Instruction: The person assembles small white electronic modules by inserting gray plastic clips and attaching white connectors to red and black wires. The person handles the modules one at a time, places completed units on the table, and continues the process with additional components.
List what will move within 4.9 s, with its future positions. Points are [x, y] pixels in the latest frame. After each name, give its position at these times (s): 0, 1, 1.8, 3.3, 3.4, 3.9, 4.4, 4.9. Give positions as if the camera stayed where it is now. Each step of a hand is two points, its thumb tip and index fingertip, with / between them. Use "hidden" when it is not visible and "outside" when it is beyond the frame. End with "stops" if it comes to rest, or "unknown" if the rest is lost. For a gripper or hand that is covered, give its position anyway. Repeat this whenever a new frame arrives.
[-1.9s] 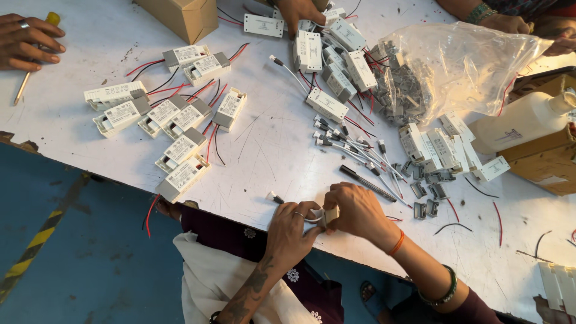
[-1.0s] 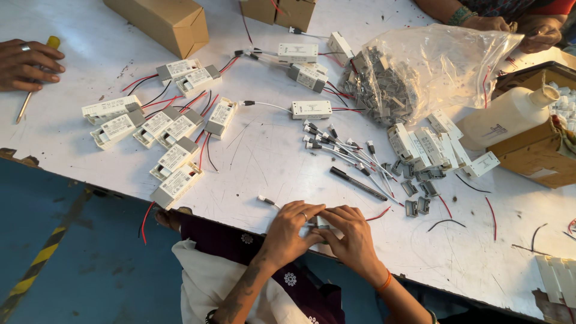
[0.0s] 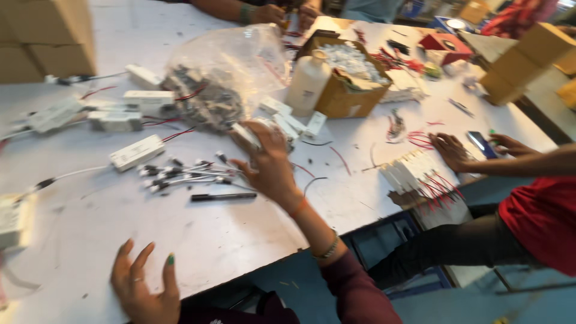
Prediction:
white module with red and black wires: hidden [345, 177] [184, 266] [209, 229] [214, 235] [218, 234] [238, 245] [236, 247]
white module with red and black wires: hidden [343, 165] [177, 249] [186, 226] [189, 233] [179, 239] stops
white module with red and black wires: hidden [347, 153] [191, 221] [170, 227] [172, 231] [159, 239] stops
gray plastic clip: [288, 181] [288, 181] [288, 181] [286, 191] [282, 194] [254, 222] [266, 220] [264, 218]
left hand: [173, 259]/[152, 248] [175, 258]/[167, 247] [187, 274]/[159, 257] [223, 240]/[196, 208] [222, 253]/[208, 213] [224, 257]/[211, 224] [237, 271]/[225, 238] [230, 270]/[215, 250]
right hand: [233, 162]/[237, 131] [338, 195]/[354, 143] [222, 212]/[217, 195] [288, 196]/[287, 180] [285, 201]/[281, 186] [264, 231]/[255, 218] [276, 233]/[270, 205] [280, 223]/[259, 219]

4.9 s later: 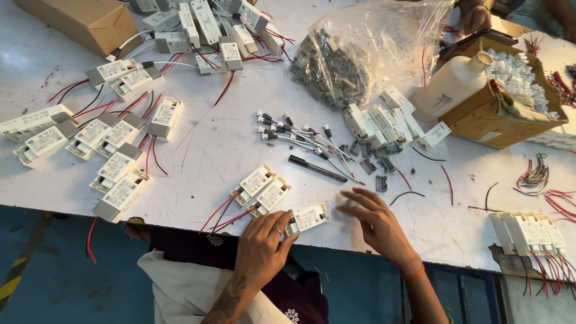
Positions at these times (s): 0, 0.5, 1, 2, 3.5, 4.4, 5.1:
white module with red and black wires: [307, 219] [312, 216] [304, 219] [300, 220] [301, 176] [172, 171] [172, 171]
white module with red and black wires: [271, 196] [271, 196] [271, 196] [271, 196] [271, 196] [271, 196] [292, 206]
gray plastic clip: [348, 207] [348, 205] [292, 224] [290, 222] [298, 157] [179, 153] [179, 153]
gray plastic clip: [381, 184] [381, 184] [381, 184] [381, 184] [381, 184] [382, 186] [347, 218]
left hand: [294, 236]/[289, 212] [298, 234]/[295, 205] [300, 232]/[288, 213] [293, 234]/[291, 207] [260, 229]/[252, 210] [204, 189]/[200, 175] [270, 223]/[286, 202]
right hand: [356, 217]/[338, 204] [345, 215]/[345, 191] [306, 229]/[294, 211] [298, 234]/[295, 208] [291, 159]/[288, 152] [374, 189]/[380, 177] [356, 230]/[360, 198]

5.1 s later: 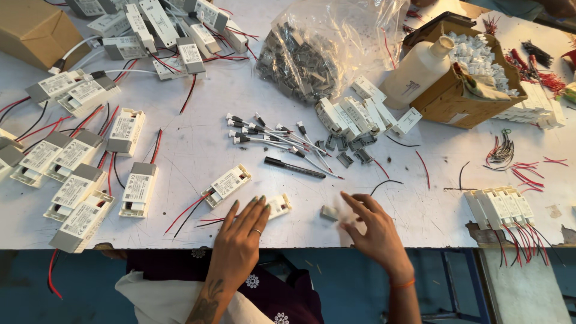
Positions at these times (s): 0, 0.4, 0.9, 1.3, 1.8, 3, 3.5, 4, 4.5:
white module with red and black wires: [273, 208] [270, 212] [269, 222] [272, 220] [270, 220] [273, 231] [197, 177] [73, 151] [73, 151]
white module with red and black wires: [227, 185] [227, 185] [227, 185] [227, 185] [227, 185] [227, 185] [227, 185] [232, 178] [239, 185]
gray plastic clip: [329, 213] [329, 216] [264, 226] [267, 226] [269, 228] [265, 234] hidden hidden hidden
gray plastic clip: hidden hidden hidden hidden hidden [343, 159] [349, 165] [354, 169] [358, 173]
white connector cable: hidden hidden hidden hidden hidden [307, 153] [307, 153] [307, 153] [321, 167]
left hand: [253, 228]/[267, 205] [259, 233]/[252, 207] [276, 233]/[256, 201] [274, 233]/[252, 197] [275, 236]/[246, 195] [278, 248]/[270, 210] [187, 203]/[170, 184] [247, 197]/[233, 177] [243, 197]/[233, 177]
right hand: [339, 224]/[341, 192] [329, 227]/[319, 207] [274, 235]/[261, 213] [277, 236]/[260, 218] [279, 238]/[273, 216] [266, 244]/[265, 222] [321, 179]/[318, 166] [326, 151]/[315, 137] [353, 172]/[354, 164]

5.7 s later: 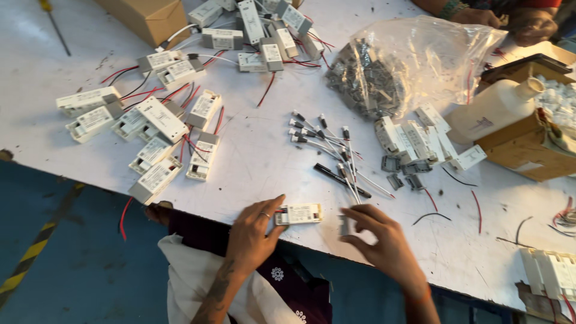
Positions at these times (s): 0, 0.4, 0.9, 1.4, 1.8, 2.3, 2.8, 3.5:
white module with red and black wires: [299, 214] [302, 219] [302, 219] [291, 204] [302, 219] [302, 228] [304, 239] [290, 244]
gray plastic clip: [346, 225] [292, 224] [294, 224] [284, 207] [299, 219] [299, 229] [303, 239] [290, 242]
left hand: [286, 228]/[282, 195] [299, 232]/[291, 194] [303, 231]/[284, 189] [299, 235]/[269, 183] [284, 222]/[287, 215] [284, 226]/[291, 221] [314, 269]/[300, 210] [304, 257]/[298, 218]
right hand: [343, 239]/[343, 209] [301, 234]/[292, 211] [301, 237]/[298, 218] [292, 219]/[295, 198] [290, 231]/[299, 203] [293, 242]/[294, 216] [290, 251]/[296, 230] [298, 242]/[286, 226]

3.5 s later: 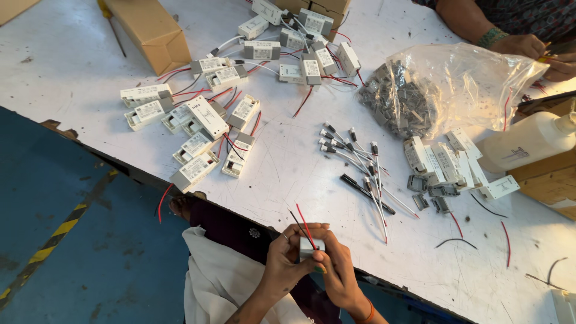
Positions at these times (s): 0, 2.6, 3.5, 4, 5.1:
white module with red and black wires: [311, 249] [173, 96] stops
white module with red and black wires: hidden [545, 291] [325, 241] [323, 240] [329, 244]
pair of white modules with red and black wires: hidden outside [349, 210] [340, 195] [340, 195]
gray plastic clip: [439, 204] [439, 204] [438, 207] [451, 238] [333, 242]
left hand: [324, 264]/[320, 226] [173, 154]/[165, 141] [325, 257]/[328, 221] [320, 255]/[325, 225] [323, 256]/[315, 220]
right hand: [317, 249]/[307, 232] [526, 292]/outside [435, 210]/[443, 205] [456, 239]/[457, 233] [335, 262]/[330, 232]

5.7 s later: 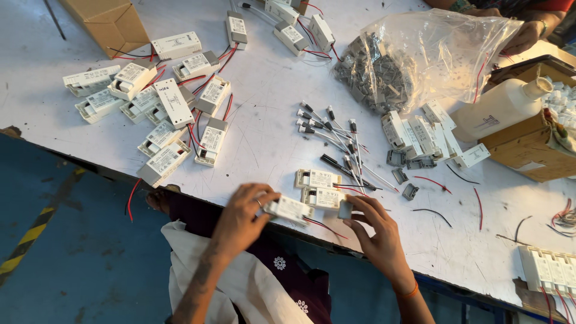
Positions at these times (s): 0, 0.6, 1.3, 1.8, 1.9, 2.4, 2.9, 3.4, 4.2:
white module with red and black wires: [289, 210] [264, 176] [311, 221] [316, 224] [315, 223] [315, 225] [313, 220] [304, 224] [300, 225]
gray plastic clip: [345, 210] [316, 219] [335, 214] [305, 225] [305, 225] [307, 227] [307, 222] [295, 224] [293, 225]
left hand: [271, 214]/[277, 193] [280, 192]/[266, 166] [296, 232]/[312, 200] [308, 236]/[302, 191] [309, 235]/[302, 190] [312, 235]/[298, 186] [301, 229]/[296, 187] [301, 244]/[302, 198] [298, 250]/[303, 198]
right hand: [345, 222]/[347, 196] [317, 230]/[316, 207] [337, 228]/[334, 199] [318, 236]/[305, 211] [318, 235]/[302, 211] [313, 235]/[305, 221] [305, 233]/[306, 204] [292, 233]/[300, 210] [286, 233]/[298, 217]

